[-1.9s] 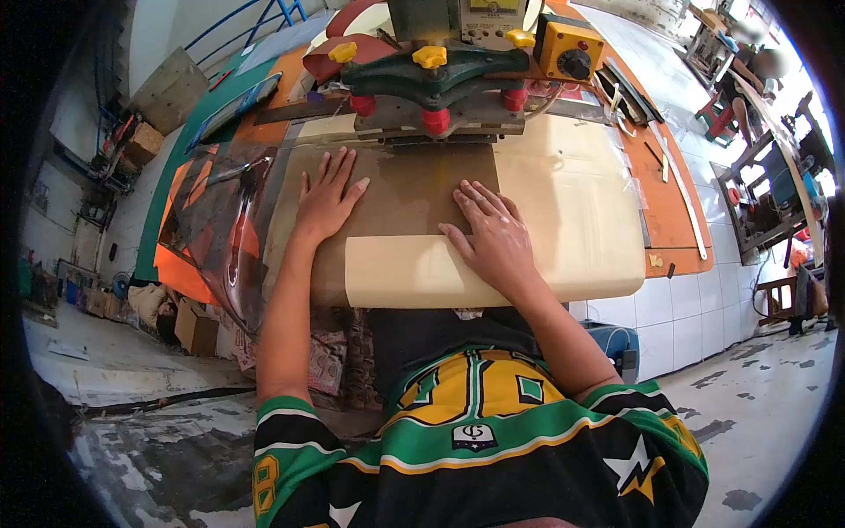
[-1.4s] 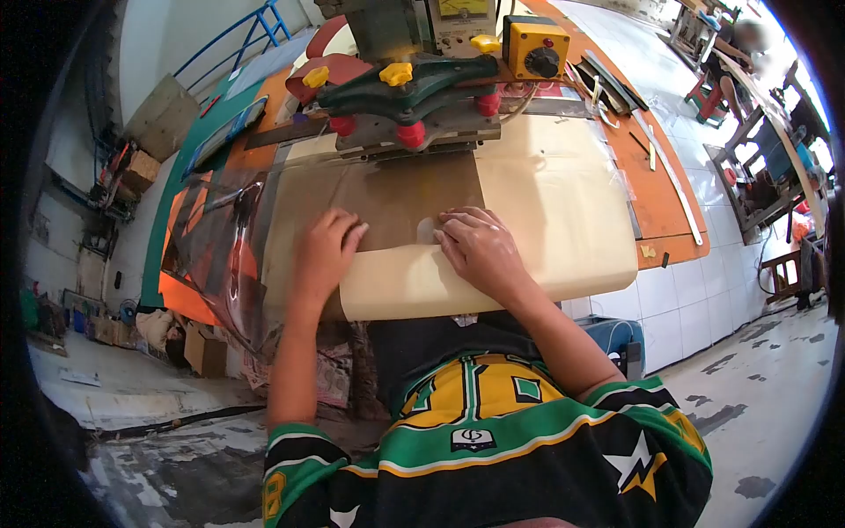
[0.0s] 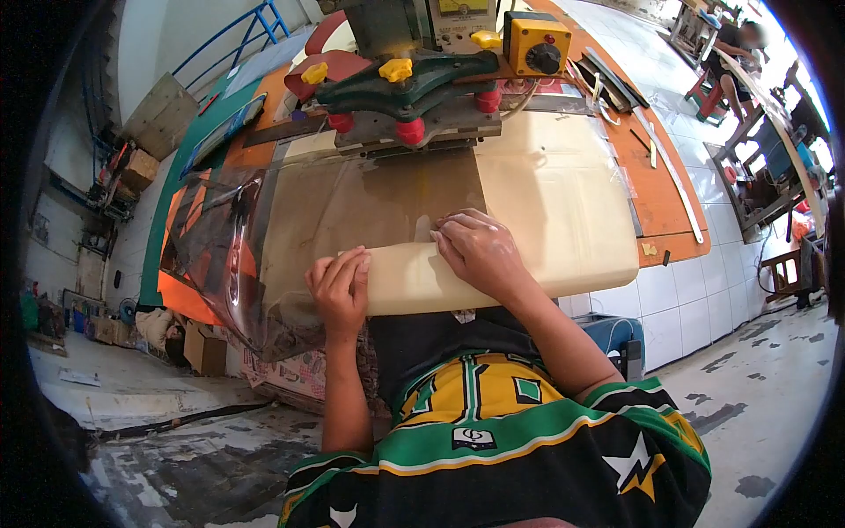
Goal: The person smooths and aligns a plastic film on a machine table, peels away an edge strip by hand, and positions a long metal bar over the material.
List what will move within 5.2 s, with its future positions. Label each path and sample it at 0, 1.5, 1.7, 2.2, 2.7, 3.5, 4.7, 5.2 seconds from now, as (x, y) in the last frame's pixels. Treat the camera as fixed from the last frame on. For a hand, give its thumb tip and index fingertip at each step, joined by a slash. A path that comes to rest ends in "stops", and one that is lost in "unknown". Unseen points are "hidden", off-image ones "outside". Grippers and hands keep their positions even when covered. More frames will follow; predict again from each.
left hand: (365, 262)/(363, 256) (369, 268)/(368, 260) (371, 268)/(368, 261) (375, 269)/(373, 261) (375, 270)/(373, 261) (375, 271)/(373, 261) (376, 267)/(370, 242) (374, 263)/(366, 234)
right hand: (441, 236)/(446, 233) (439, 237)/(446, 233) (440, 237)/(446, 233) (441, 238)/(444, 233) (441, 237)/(445, 233) (440, 237)/(446, 233) (437, 238)/(444, 227) (432, 241)/(441, 210)

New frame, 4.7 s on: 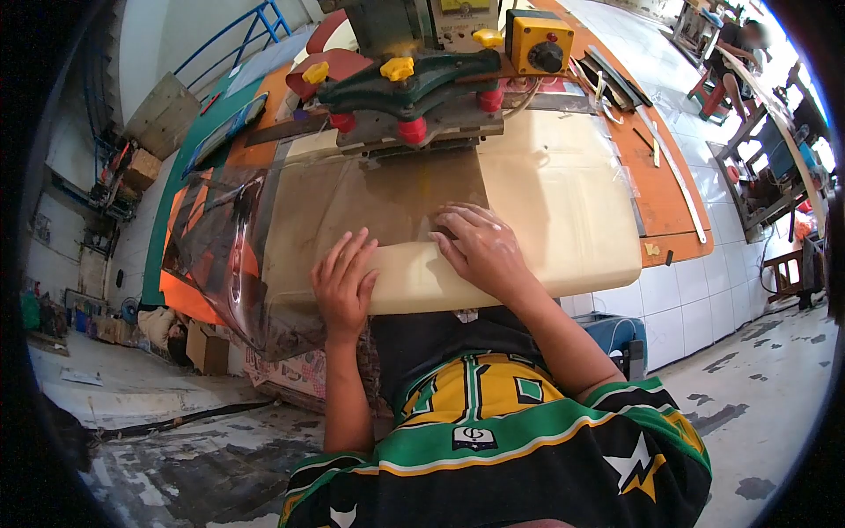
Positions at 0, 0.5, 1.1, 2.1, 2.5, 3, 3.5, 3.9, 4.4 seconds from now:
left hand: (378, 267)/(372, 242) (376, 262)/(368, 233) (378, 261)/(369, 233) (380, 244)/(387, 226) (392, 244)/(406, 221) (372, 224)/(390, 202) (371, 220)/(387, 200) (365, 220)/(384, 198) (362, 219)/(380, 196)
right hand: (439, 237)/(446, 227) (434, 240)/(444, 209) (442, 236)/(445, 212) (441, 239)/(444, 223) (440, 238)/(442, 222) (447, 236)/(439, 200) (442, 231)/(444, 210) (441, 232)/(446, 205) (441, 224)/(471, 177)

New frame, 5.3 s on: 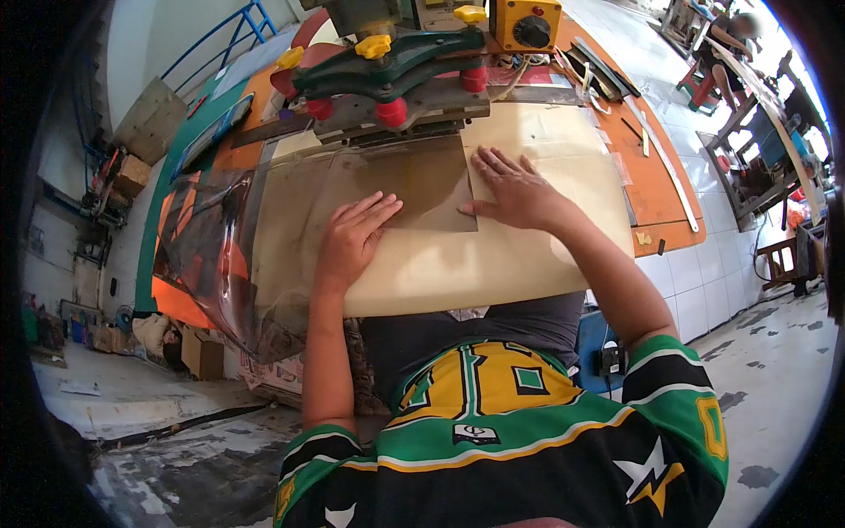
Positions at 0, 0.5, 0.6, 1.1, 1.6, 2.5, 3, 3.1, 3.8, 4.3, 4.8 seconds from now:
smoky transparent plastic film sheet: (306, 213) (309, 213) (309, 213) (307, 213) (309, 213) (306, 212) (306, 212) (303, 213) (309, 218) (325, 225) (369, 229)
left hand: (386, 227)/(400, 202) (389, 226)/(399, 201) (389, 223)/(398, 201) (374, 209)/(371, 200) (376, 212)/(381, 194) (366, 211)/(373, 190) (364, 210)/(373, 190) (356, 208)/(364, 188) (369, 221)/(375, 206) (409, 253)/(416, 235) (456, 292)/(469, 252)
right hand: (464, 209)/(479, 154) (478, 159)/(474, 120) (477, 159)/(474, 120) (477, 158)/(475, 121) (477, 160)/(471, 120) stops

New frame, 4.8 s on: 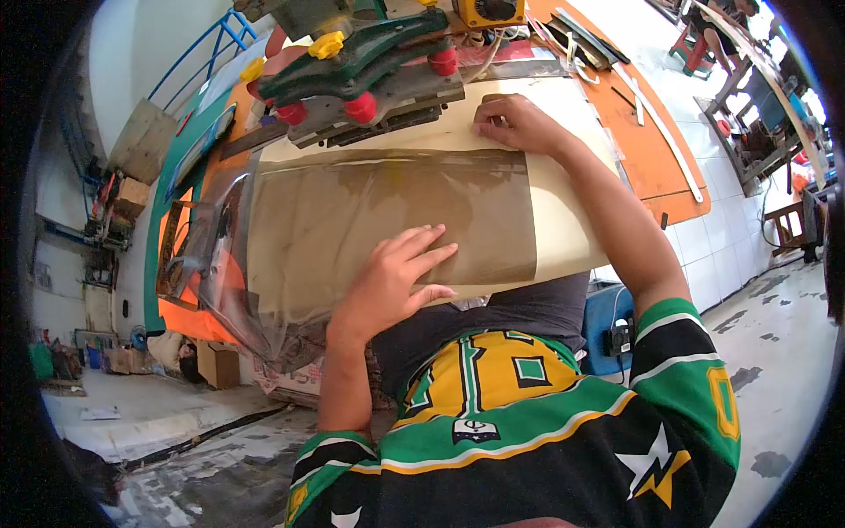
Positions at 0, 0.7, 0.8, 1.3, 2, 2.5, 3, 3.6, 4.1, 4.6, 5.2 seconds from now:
left hand: (445, 287)/(455, 244) (477, 172)/(470, 155) (476, 176)/(468, 160) (484, 178)/(469, 161) (487, 181)/(470, 166) (462, 157)/(453, 150) (454, 150)/(448, 147) (453, 147)/(446, 143) (456, 150)/(448, 144) (457, 150)/(449, 140) (445, 146)/(441, 132)
right hand: (476, 125)/(480, 120) (480, 140)/(496, 139) (480, 135)/(496, 135) (480, 133)/(499, 134) (484, 139)/(501, 139) (483, 159)/(480, 149) (479, 144)/(484, 141) (477, 148)/(487, 154) (478, 160)/(482, 157) (479, 162)/(485, 151) (474, 155)/(478, 142)

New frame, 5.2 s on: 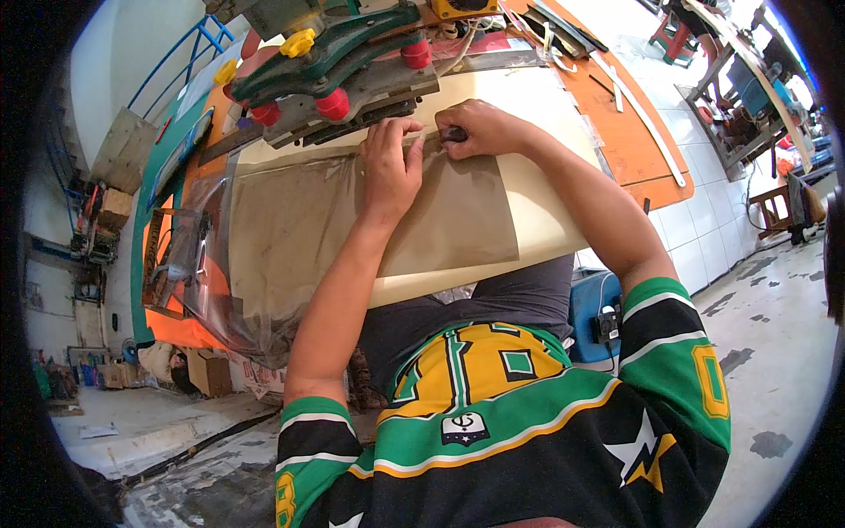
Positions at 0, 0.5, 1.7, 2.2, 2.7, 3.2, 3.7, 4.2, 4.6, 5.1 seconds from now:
left hand: (420, 139)/(415, 126) (435, 147)/(429, 140) (457, 173)/(453, 164) (458, 174)/(454, 165) (454, 169)/(451, 158) (455, 165)/(450, 139) (435, 148)/(433, 139) (420, 153)/(421, 139) (438, 164)/(448, 146) (465, 184)/(464, 169)
right hand: (450, 148)/(454, 134) (450, 145)/(453, 138) (446, 138)/(446, 140) (448, 137)/(447, 137) (449, 134)/(446, 130) (455, 134)/(444, 126) (454, 130)/(441, 125) (451, 116)/(443, 126) (453, 120)/(459, 133) (452, 125)/(464, 138)

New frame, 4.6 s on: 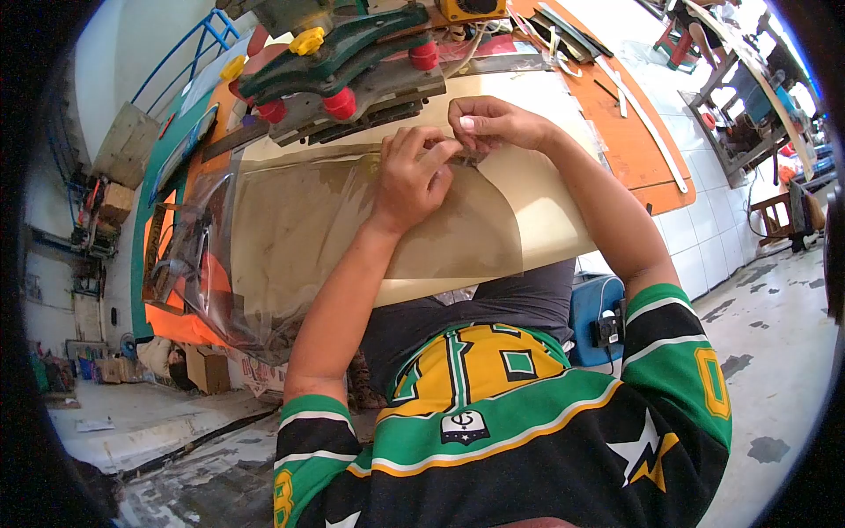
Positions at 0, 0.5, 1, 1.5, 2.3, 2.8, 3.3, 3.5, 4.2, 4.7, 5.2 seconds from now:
left hand: (443, 166)/(454, 147) (470, 185)/(469, 171) (438, 143)/(429, 134) (447, 147)/(439, 141) (444, 143)/(439, 144) (425, 133)/(426, 139) (433, 134)/(427, 136) (425, 131)/(423, 135) (408, 127)/(409, 137) (423, 128)/(426, 132) (419, 129)/(418, 137)
right hand: (460, 122)/(465, 135) (458, 127)/(470, 140) (463, 121)/(473, 141) (455, 159)/(469, 145) (460, 159)/(463, 155) (467, 156)/(454, 151) (458, 155)/(446, 140) (456, 161)/(449, 146) (464, 149)/(467, 143) (454, 166)/(459, 153) (455, 168)/(465, 161)

